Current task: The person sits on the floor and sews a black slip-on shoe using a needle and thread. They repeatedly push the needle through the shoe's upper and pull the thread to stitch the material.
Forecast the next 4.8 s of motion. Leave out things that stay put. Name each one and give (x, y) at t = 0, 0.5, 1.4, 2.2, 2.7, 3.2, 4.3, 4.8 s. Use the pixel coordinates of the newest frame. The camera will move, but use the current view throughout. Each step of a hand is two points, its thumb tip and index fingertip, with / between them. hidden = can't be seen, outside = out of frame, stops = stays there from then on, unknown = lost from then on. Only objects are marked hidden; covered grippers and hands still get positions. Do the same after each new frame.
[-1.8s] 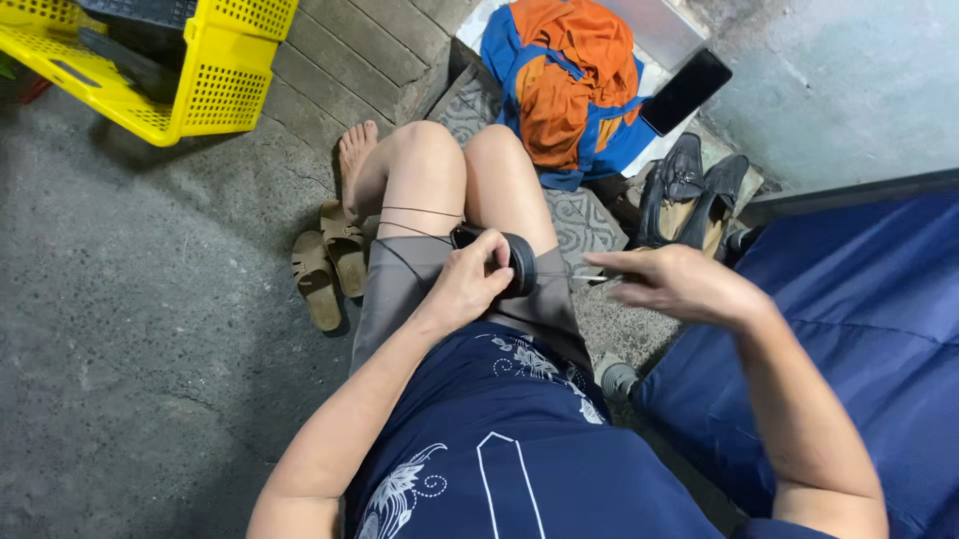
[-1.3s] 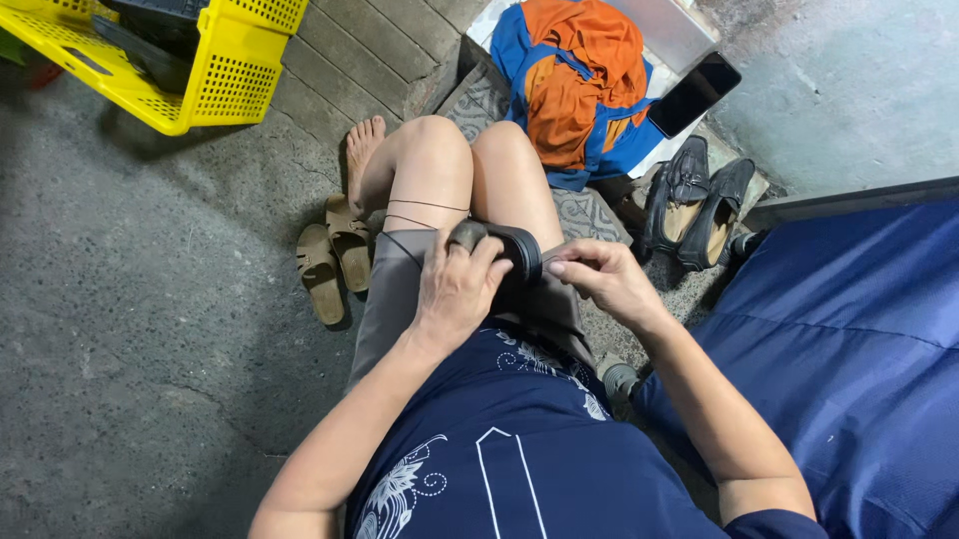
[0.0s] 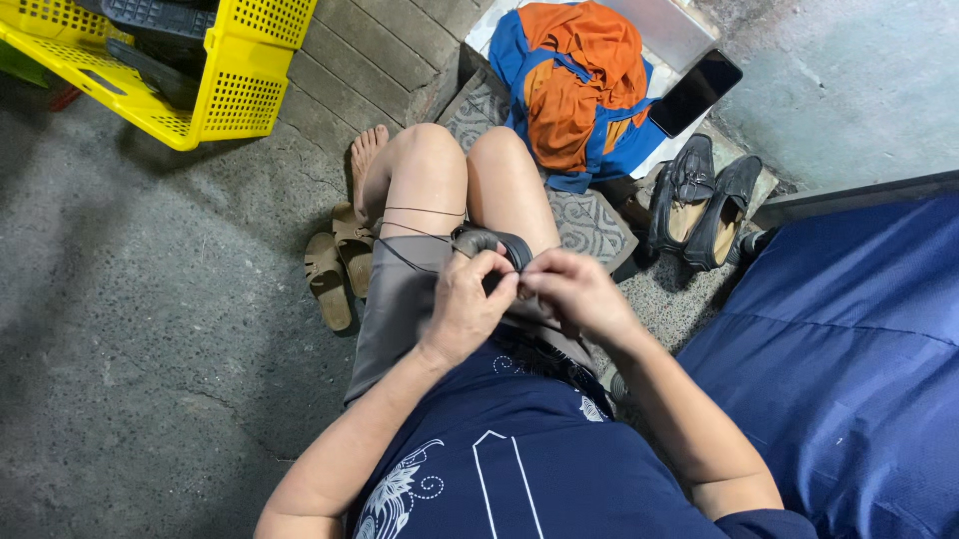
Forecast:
black slip-on shoe: (503, 250) (502, 260) (495, 250) (490, 264) (489, 266) (500, 267) (510, 269) (510, 269)
wooden-handled stitching needle (awl): (562, 314) (614, 269) hidden hidden (551, 305) (541, 285) stops
left hand: (518, 276)/(513, 273) (485, 283)/(493, 255) (507, 291)/(511, 301) (479, 292)/(456, 248) (162, 317)/(121, 328) (515, 299)/(501, 237) (525, 297)/(509, 239) (526, 299)/(510, 237)
right hand: (528, 278)/(521, 278) (615, 222)/(605, 185) (526, 266)/(530, 257) (526, 287)/(536, 289) (542, 313)/(548, 297) (556, 315)/(535, 282) (583, 304)/(546, 278) (582, 294)/(545, 279)

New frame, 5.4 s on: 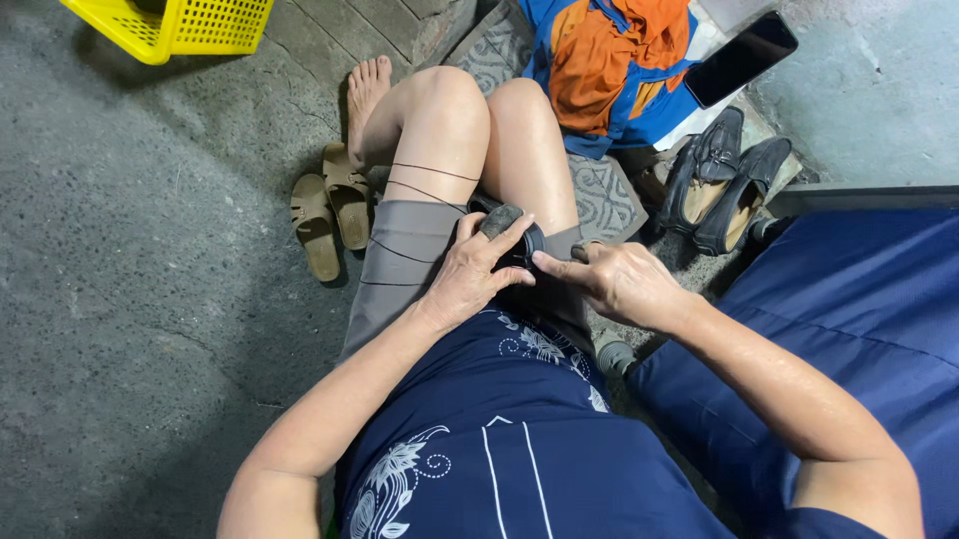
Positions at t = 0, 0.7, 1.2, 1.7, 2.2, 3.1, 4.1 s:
wooden-handled stitching needle (awl): (545, 264) (561, 270) (551, 275) (643, 270) (573, 259) (579, 300) (736, 231)
left hand: (532, 279)/(530, 212) (528, 318)/(528, 318) (523, 286)/(520, 268) (550, 257)/(536, 245) (507, 247)/(502, 227) (521, 261)/(523, 258) (497, 268)/(501, 237)
right hand: (581, 287)/(537, 263) (594, 291)/(559, 266) (579, 303)/(548, 273) (689, 303)/(641, 266) (542, 270)/(549, 248) (556, 276)/(545, 269) (768, 180)/(840, 126)

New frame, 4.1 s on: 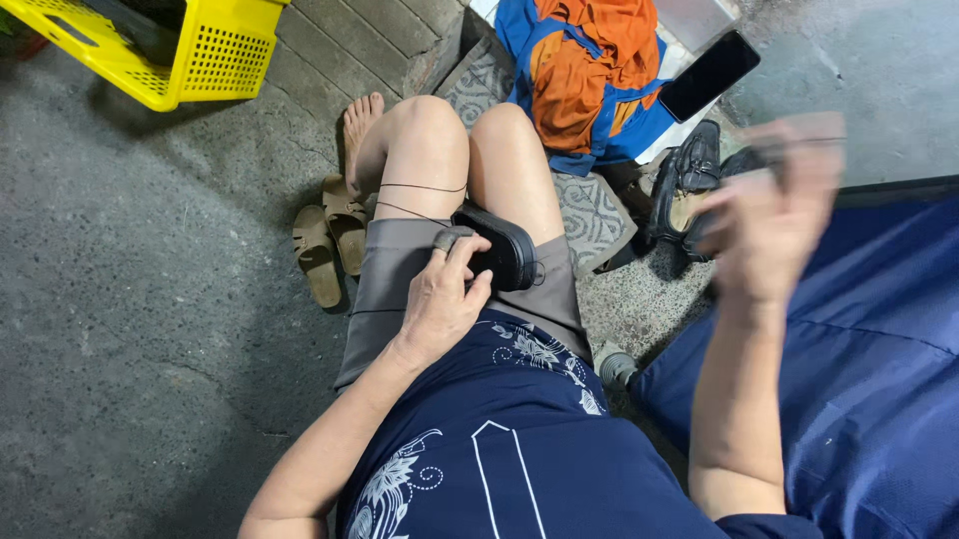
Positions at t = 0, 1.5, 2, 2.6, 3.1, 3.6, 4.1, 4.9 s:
wooden-handled stitching needle (awl): (704, 228) hidden (568, 264) (541, 273) (543, 269) (547, 272) (538, 271) (541, 284)
left hand: (486, 277)/(488, 248) (501, 275)/(489, 276) (210, 259)/(221, 262) (519, 292)/(500, 225) (523, 288)/(505, 228) (529, 287)/(513, 227) (526, 291)/(511, 229) (507, 292)/(501, 289)
right hand: (728, 178)/(784, 125) (529, 285)/(530, 291) (581, 281)/(550, 260) (556, 302)/(528, 264) (584, 293)/(541, 260) (595, 283)/(548, 267) (580, 287)/(532, 270) (570, 300)/(537, 284)

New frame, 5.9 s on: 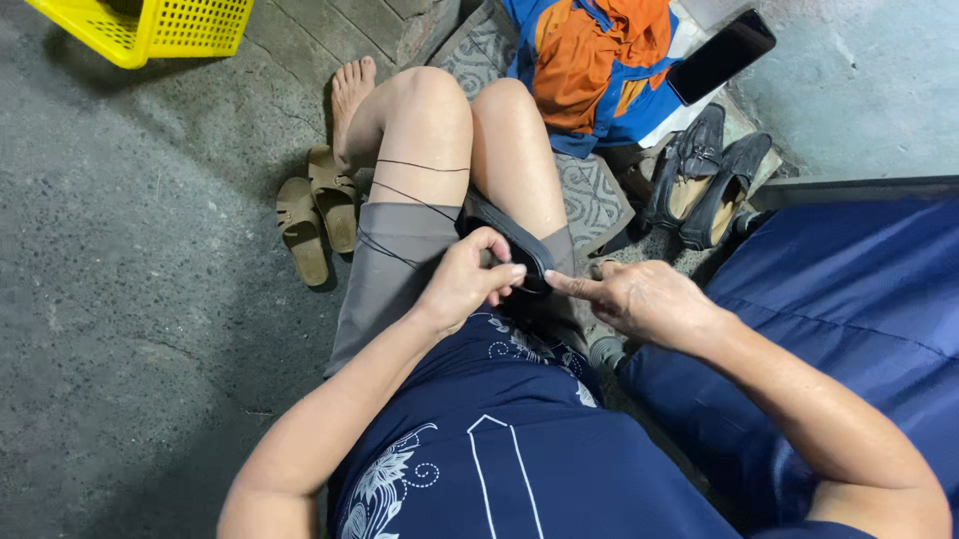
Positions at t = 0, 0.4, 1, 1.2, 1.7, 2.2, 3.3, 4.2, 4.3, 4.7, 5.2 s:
black slip-on shoe: (509, 243) (497, 243) (490, 237) (494, 236) (487, 230) (496, 243) (490, 240) (490, 243) (490, 243) (492, 248) (500, 254)
wooden-handled stitching needle (awl): (551, 279) (582, 279) (560, 288) (562, 287) (653, 263) (774, 231) hidden (582, 275) (556, 293) (536, 277) (535, 272)
left hand: (523, 272)/(511, 261) (493, 266)/(490, 265) (517, 290)/(487, 269) (521, 291)/(501, 284) (512, 272)/(514, 273) (479, 273)/(476, 272) (500, 284)/(502, 296) (338, 224)/(358, 233) (194, 247)/(211, 257) (497, 275)/(480, 205) (518, 285)/(502, 229)
right hand: (601, 300)/(549, 279) (572, 300)/(561, 256) (534, 273)/(525, 267) (530, 240)/(529, 255) (527, 280)/(513, 257) (853, 164)/(830, 175) (527, 263)/(533, 264) (545, 254)/(549, 210) (544, 274)/(552, 242) (539, 302)/(528, 267) (563, 305)/(536, 268)

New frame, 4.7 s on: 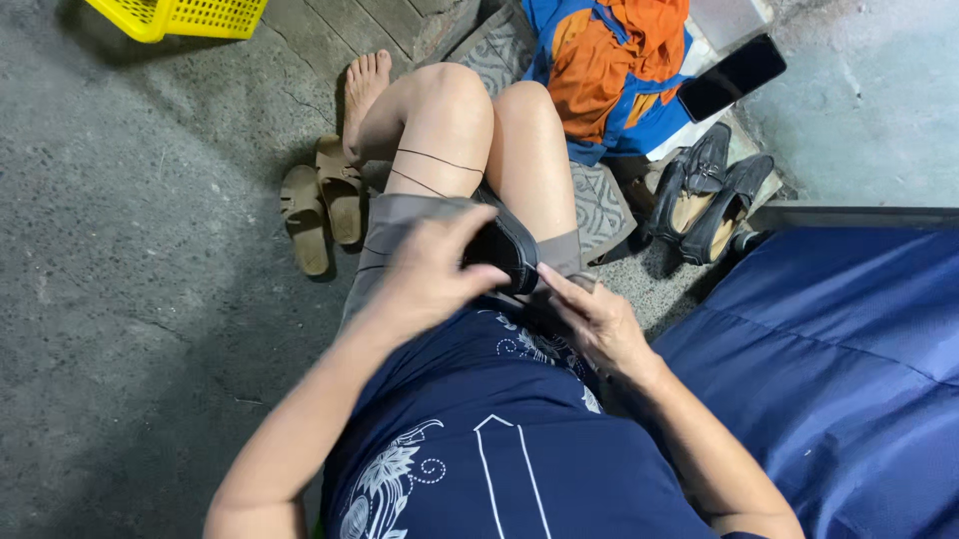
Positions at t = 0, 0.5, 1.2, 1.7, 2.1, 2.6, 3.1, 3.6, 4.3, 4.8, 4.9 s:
wooden-handled stitching needle (awl): (545, 277) (544, 272) (555, 269) (542, 269) (536, 320) (552, 286) (545, 284) (542, 282) (544, 288) (544, 289) (559, 294)
left hand: (510, 272)/(497, 202) (527, 284)/(514, 228) (533, 288)/(526, 232) (530, 285)/(525, 227) (515, 322)/(522, 259) (511, 304)/(499, 301) (512, 311)/(505, 302) (512, 328)/(506, 322) (501, 308)/(497, 284) (511, 288)/(496, 274) (527, 280)/(517, 269)
right hand: (546, 302)/(539, 267) (569, 307)/(546, 268) (597, 286)/(554, 268) (583, 288)/(538, 268) (563, 344)/(531, 315) (577, 304)/(546, 280) (574, 315)/(545, 283) (561, 311)/(541, 285) (569, 316)/(539, 284) (579, 326)/(540, 286) (602, 328)/(558, 296)

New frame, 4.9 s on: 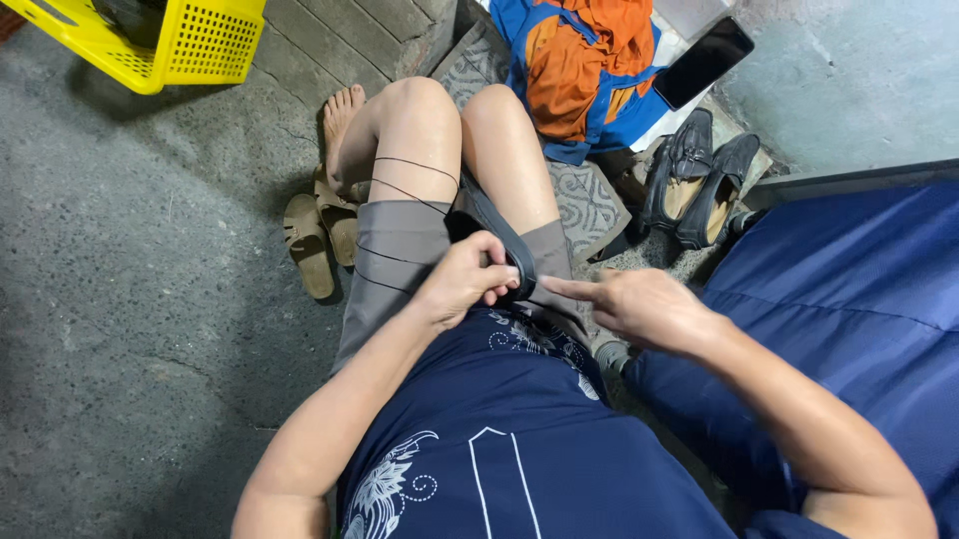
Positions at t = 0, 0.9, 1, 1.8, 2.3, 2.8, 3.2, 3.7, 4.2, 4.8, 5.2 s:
black slip-on shoe: (493, 240) (484, 232) (486, 234) (478, 228) (487, 239) (486, 237) (484, 243) (479, 238) (470, 226) (479, 243) (488, 257)
wooden-handled stitching needle (awl): (548, 283) (551, 297) (551, 299) (685, 243) (801, 195) hidden hidden hidden hidden (528, 270) (531, 271)
left hand: (517, 273)/(506, 264) (509, 293)/(490, 269) (512, 295)/(499, 281) (512, 275)/(509, 269) (475, 275)/(475, 285) (498, 272)/(502, 272) (448, 242)/(451, 256) (494, 272)/(490, 280) (522, 305)/(513, 283) (396, 234)/(399, 218) (492, 253)/(494, 236)
right hand: (594, 311)/(548, 285) (511, 277)/(511, 273) (525, 258)/(527, 269) (513, 290)/(500, 259) (877, 129)/(872, 122) (517, 267)/(522, 256) (513, 266)/(521, 267) (510, 270)/(519, 272) (487, 299)/(480, 295) (550, 298)/(516, 261) (561, 298)/(524, 265)

